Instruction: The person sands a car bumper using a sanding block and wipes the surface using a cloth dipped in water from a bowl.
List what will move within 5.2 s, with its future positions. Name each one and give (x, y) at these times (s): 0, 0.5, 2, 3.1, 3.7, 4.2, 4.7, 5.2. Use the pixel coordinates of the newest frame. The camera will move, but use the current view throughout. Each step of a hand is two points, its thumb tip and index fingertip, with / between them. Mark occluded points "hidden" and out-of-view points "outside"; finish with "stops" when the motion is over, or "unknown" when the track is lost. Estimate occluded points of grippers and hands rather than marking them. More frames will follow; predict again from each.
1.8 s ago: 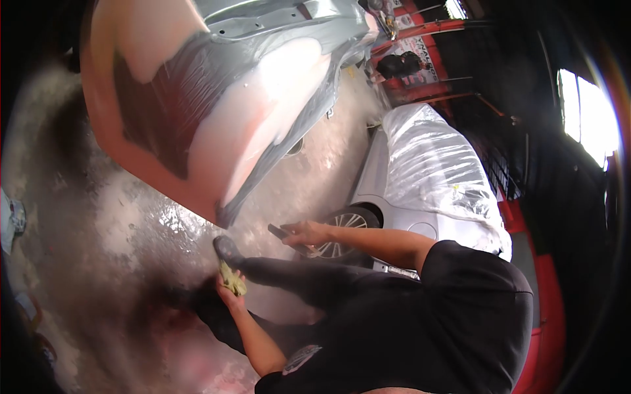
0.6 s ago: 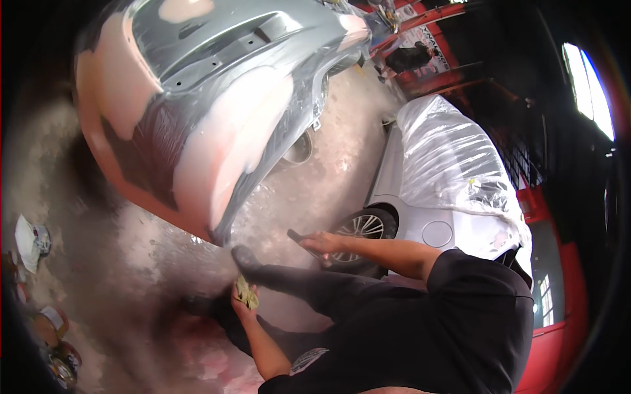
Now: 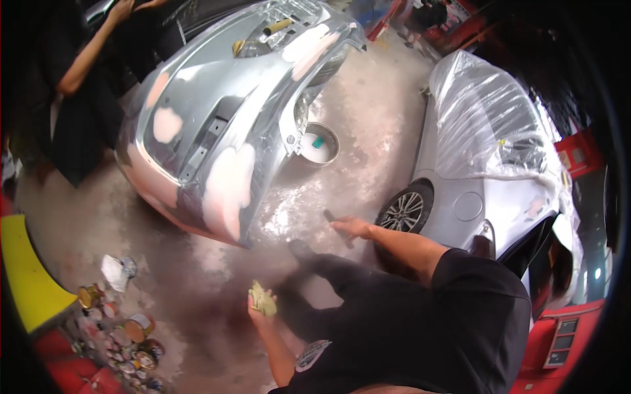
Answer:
yellow cloth: (262, 299) (240, 252) (298, 305) (296, 302) (258, 145) (297, 41) (296, 46) (295, 47)
dark flat sanding block: (337, 226) (350, 214) (313, 264) (347, 264) (324, 169) (326, 59) (332, 42) (330, 41)
left hand: (247, 292)/(256, 284) (228, 234)/(236, 229) (290, 292)/(296, 292) (287, 290)/(297, 289) (263, 136)/(260, 133) (303, 38)/(297, 34) (301, 42)/(297, 38) (300, 43)/(296, 39)
right hand: (331, 221)/(332, 223) (350, 199)/(343, 207) (314, 267)/(312, 262) (343, 268)/(342, 260) (325, 161)/(331, 159) (319, 57)/(331, 56) (325, 40)/(333, 41) (324, 39)/(332, 42)

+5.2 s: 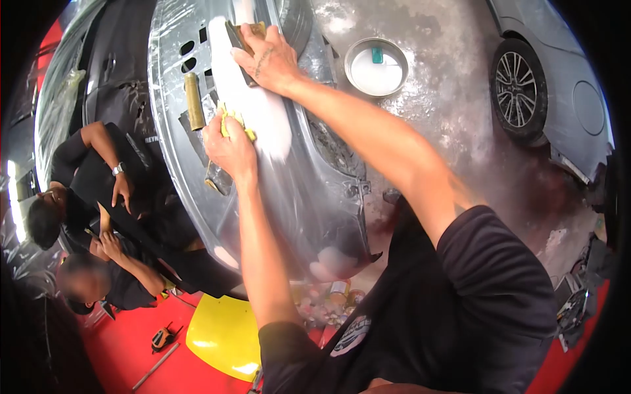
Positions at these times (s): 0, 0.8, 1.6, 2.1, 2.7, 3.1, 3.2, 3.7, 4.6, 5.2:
dark flat sanding block: (246, 45) (247, 38) (244, 38) (239, 34) (264, 105) (258, 94) (257, 94) (250, 53) (239, 32) (251, 68)
right hand: (237, 64)/(248, 37) (238, 52)/(251, 26) (234, 56)/(244, 28) (230, 47)/(242, 19) (250, 108)/(255, 75) (246, 110)/(255, 74) (245, 106)/(253, 69) (238, 71)/(248, 41) (231, 47)/(240, 21) (244, 85)/(247, 53)

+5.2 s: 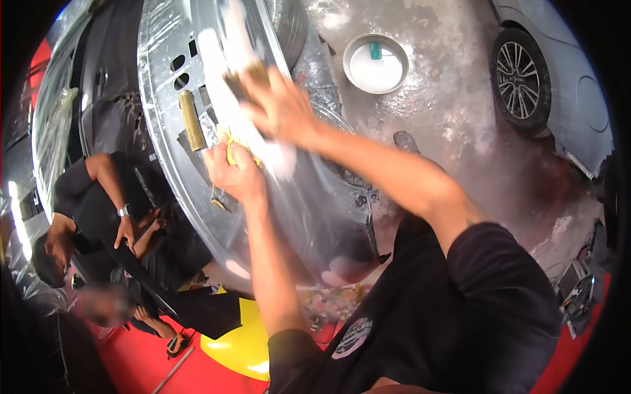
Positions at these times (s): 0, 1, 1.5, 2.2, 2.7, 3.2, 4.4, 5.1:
yellow cloth: (237, 152) (236, 153) (228, 138) (258, 39) (318, 199) (332, 272) (410, 82) (385, 77)
dark flat sanding block: (248, 88) (236, 59) (399, 92) (493, 171) (487, 160) (511, 151) (416, 55) (388, 62)
left hand: (234, 145)/(225, 132) (235, 147)/(227, 134) (240, 135)/(232, 123) (261, 47)/(265, 35) (324, 214)/(330, 195) (340, 270)/(331, 265) (402, 67)/(402, 69) (388, 77)/(385, 73)
right hand: (243, 106)/(242, 71) (232, 80)/(228, 47) (395, 96)/(398, 75) (490, 160)/(492, 155) (484, 154)/(487, 141) (506, 139)/(507, 131) (406, 45)/(407, 53) (379, 57)/(384, 58)

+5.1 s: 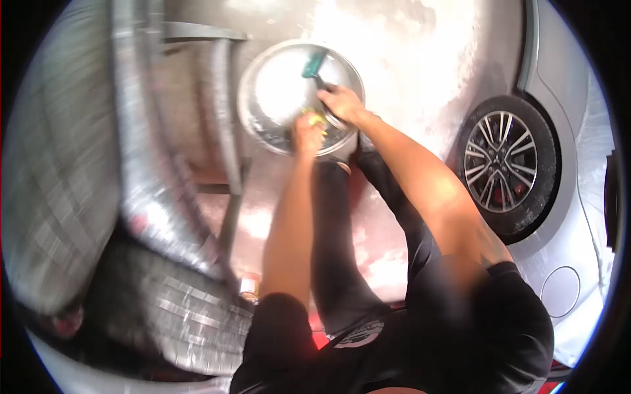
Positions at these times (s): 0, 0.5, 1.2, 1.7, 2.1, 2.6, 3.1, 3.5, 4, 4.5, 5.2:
yellow cloth: (314, 121) outside hidden outside outside outside outside stops
dark flat sanding block: (328, 101) (465, 149) (524, 215) (467, 240) outside hidden hidden hidden outside outside outside
left hand: (321, 123)/(317, 111) outside unknown
right hand: (317, 93)/(326, 86) (461, 133)/(447, 120) (531, 209)/(519, 177) (470, 277)/(454, 187) outside unknown

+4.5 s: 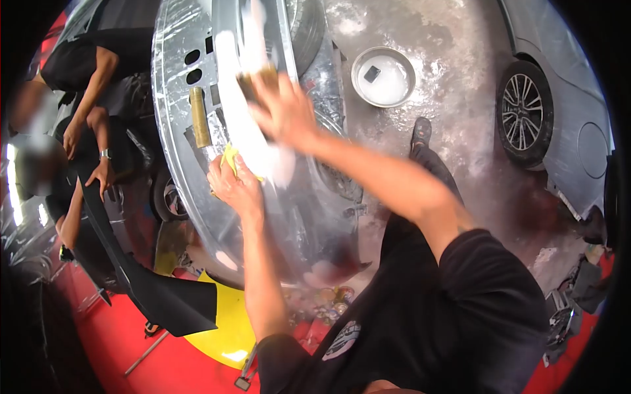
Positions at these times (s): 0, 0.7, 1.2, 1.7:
dark flat sanding block: (258, 91) (262, 104) (257, 101) (251, 54)
right hand: (247, 98)/(253, 64) (251, 121)/(257, 84) (246, 110)/(249, 77) (240, 71)/(245, 39)

